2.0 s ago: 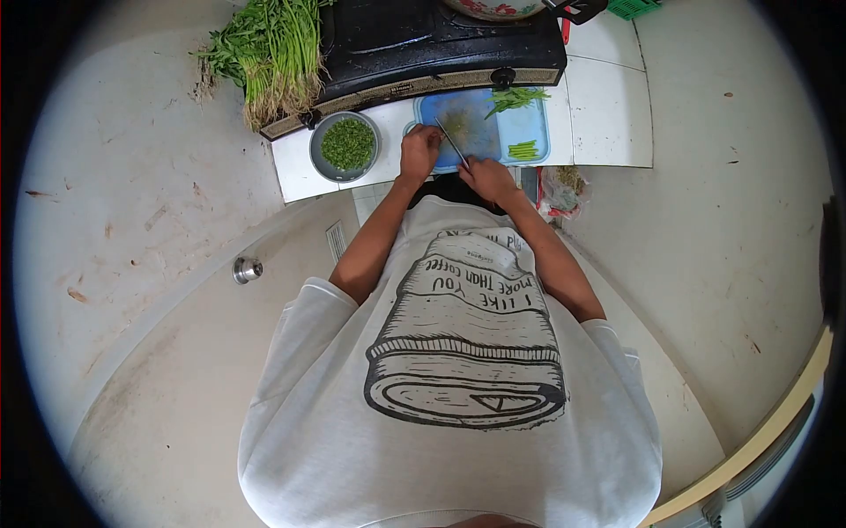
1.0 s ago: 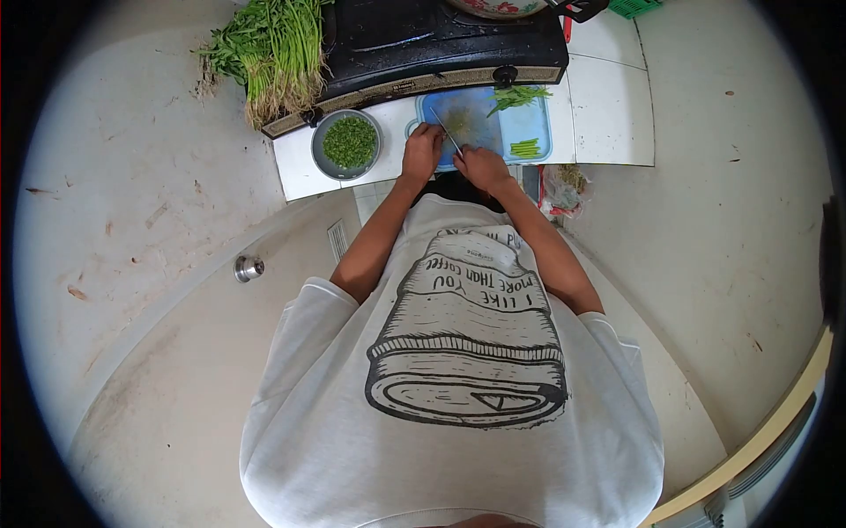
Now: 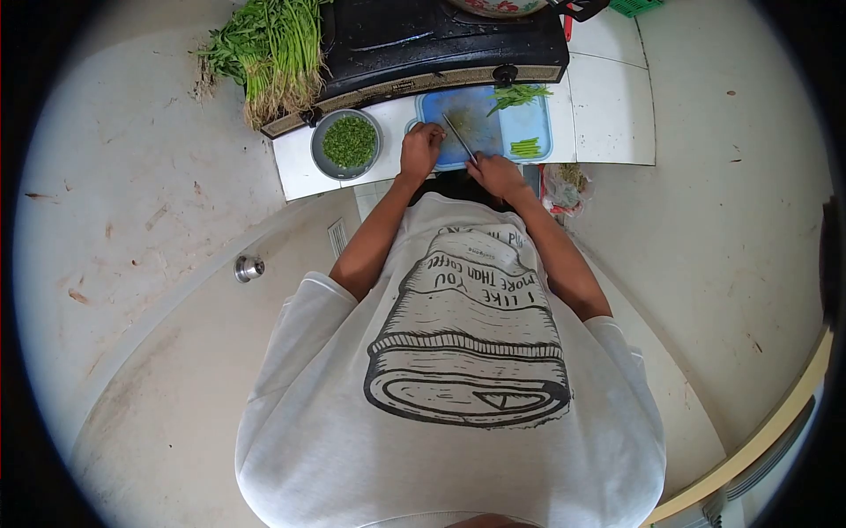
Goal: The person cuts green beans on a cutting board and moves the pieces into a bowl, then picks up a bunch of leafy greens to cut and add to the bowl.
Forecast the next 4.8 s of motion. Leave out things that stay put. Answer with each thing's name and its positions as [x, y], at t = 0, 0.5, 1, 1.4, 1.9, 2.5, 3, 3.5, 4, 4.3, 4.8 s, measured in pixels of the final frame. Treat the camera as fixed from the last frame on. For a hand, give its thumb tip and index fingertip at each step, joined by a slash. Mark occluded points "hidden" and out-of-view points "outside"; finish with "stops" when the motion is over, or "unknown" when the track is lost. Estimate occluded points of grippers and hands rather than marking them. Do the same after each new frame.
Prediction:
right hand: [467, 164]/[481, 166] [459, 164]/[472, 164] [458, 165]/[472, 166] [456, 161]/[469, 161] [457, 162]/[470, 162] [461, 167]/[473, 167] [454, 161]/[467, 162] [451, 157]/[463, 158] [455, 162]/[468, 163] [459, 167]/[472, 169] [465, 170]/[477, 169]

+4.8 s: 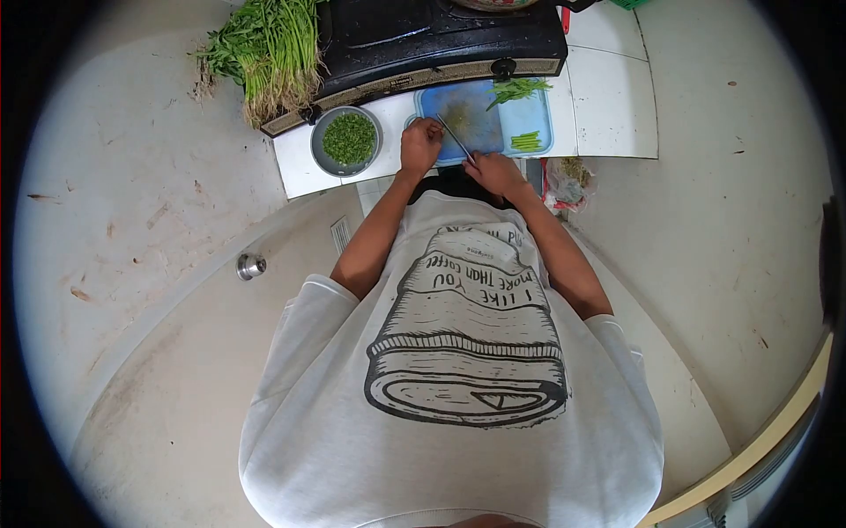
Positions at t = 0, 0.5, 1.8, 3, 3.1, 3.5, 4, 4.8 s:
right hand: [465, 165]/[477, 163] [452, 153]/[465, 153] [459, 159]/[473, 161] [459, 160]/[473, 162] [463, 162]/[477, 164] [462, 163]/[476, 165] [456, 159]/[468, 159] [455, 157]/[468, 158]

